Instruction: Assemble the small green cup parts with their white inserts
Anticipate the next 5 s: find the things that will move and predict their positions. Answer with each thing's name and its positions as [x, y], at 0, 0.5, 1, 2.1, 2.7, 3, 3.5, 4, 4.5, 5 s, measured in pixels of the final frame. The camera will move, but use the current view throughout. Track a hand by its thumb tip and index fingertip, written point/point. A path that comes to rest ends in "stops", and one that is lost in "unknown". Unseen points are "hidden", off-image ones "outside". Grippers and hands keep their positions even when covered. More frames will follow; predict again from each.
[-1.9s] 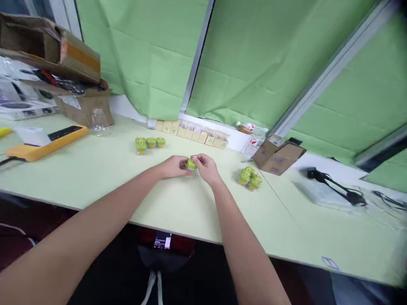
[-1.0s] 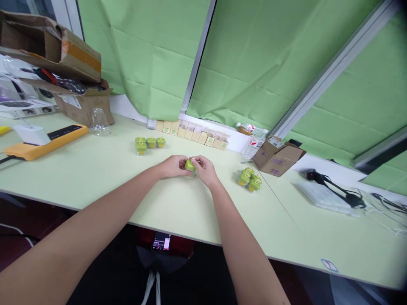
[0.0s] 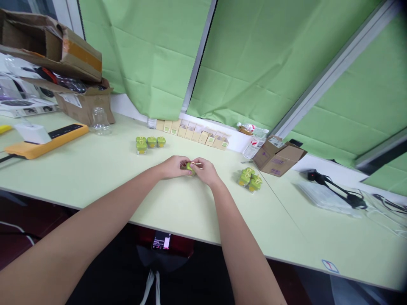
small green-lidded cup: [189, 166] [218, 170] [233, 175] [236, 174] stops
small green-lidded cup: [142, 147] [142, 147] [142, 147] [142, 147] [161, 155] [172, 159] [191, 166] [205, 157] [196, 161] [192, 164]
small white cup insert: hidden hidden hidden hidden hidden hidden hidden [201, 158] [194, 166] [193, 170]
left hand: [193, 174]/[193, 168] [189, 169]/[189, 164] [188, 169]/[188, 165] [163, 145]/[162, 139] [154, 145]/[154, 138] [153, 151]/[151, 138] [194, 171]/[195, 153] [187, 167]/[186, 150] [190, 165]/[199, 156] [188, 169]/[201, 162]
right hand: [191, 165]/[191, 166] [222, 167]/[219, 164] [237, 174]/[233, 169] [218, 168]/[223, 166] [212, 168]/[216, 164] [212, 168]/[215, 164] [190, 165]/[189, 165] [209, 153]/[208, 155] [193, 163]/[195, 159] [191, 166]/[191, 165]

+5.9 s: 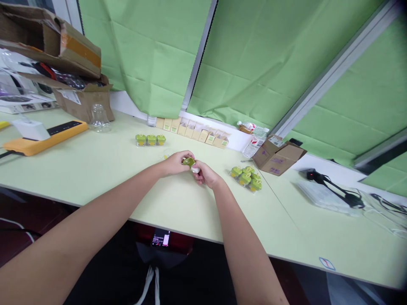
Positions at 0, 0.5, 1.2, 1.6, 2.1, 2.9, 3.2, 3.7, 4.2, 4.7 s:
small green-lidded cup: [188, 162] [185, 161] [186, 160] [190, 158] [192, 161] [198, 159] [195, 158] stops
small white cup insert: [195, 169] [203, 160] hidden hidden hidden hidden hidden hidden hidden hidden
left hand: [189, 168]/[195, 161] [189, 163]/[192, 160] [187, 161]/[193, 154] [189, 161]/[193, 148] [188, 162]/[188, 162] [183, 149]/[184, 149] [189, 153]/[190, 152] [192, 156]/[192, 155] [192, 160]/[192, 161] [190, 163]/[191, 166]
right hand: [194, 167]/[191, 168] [199, 163]/[201, 156] [194, 161]/[193, 156] [184, 165]/[187, 155] [188, 167]/[189, 157] [194, 162]/[199, 155] [191, 162]/[196, 154] [188, 164]/[192, 155] stops

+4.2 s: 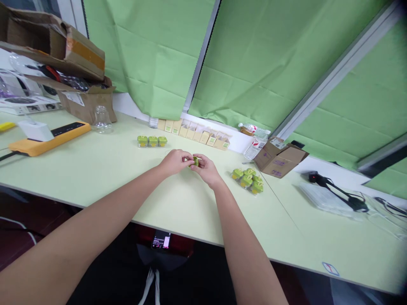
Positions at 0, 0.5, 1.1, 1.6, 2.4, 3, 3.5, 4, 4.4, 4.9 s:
left hand: [193, 162]/[193, 163] [191, 164]/[193, 168] [189, 166]/[193, 170] [189, 162]/[192, 167] [198, 161]/[194, 157] [198, 158]/[195, 156] [194, 153]/[190, 151] [194, 159]/[195, 158] [192, 159]/[193, 158] [190, 159]/[191, 159]
right hand: [191, 167]/[193, 157] [190, 168]/[191, 158] [191, 170]/[190, 160] [195, 166]/[194, 158] [200, 161]/[195, 159] [200, 159]/[197, 157] [202, 156]/[203, 157] [197, 159]/[198, 159] stops

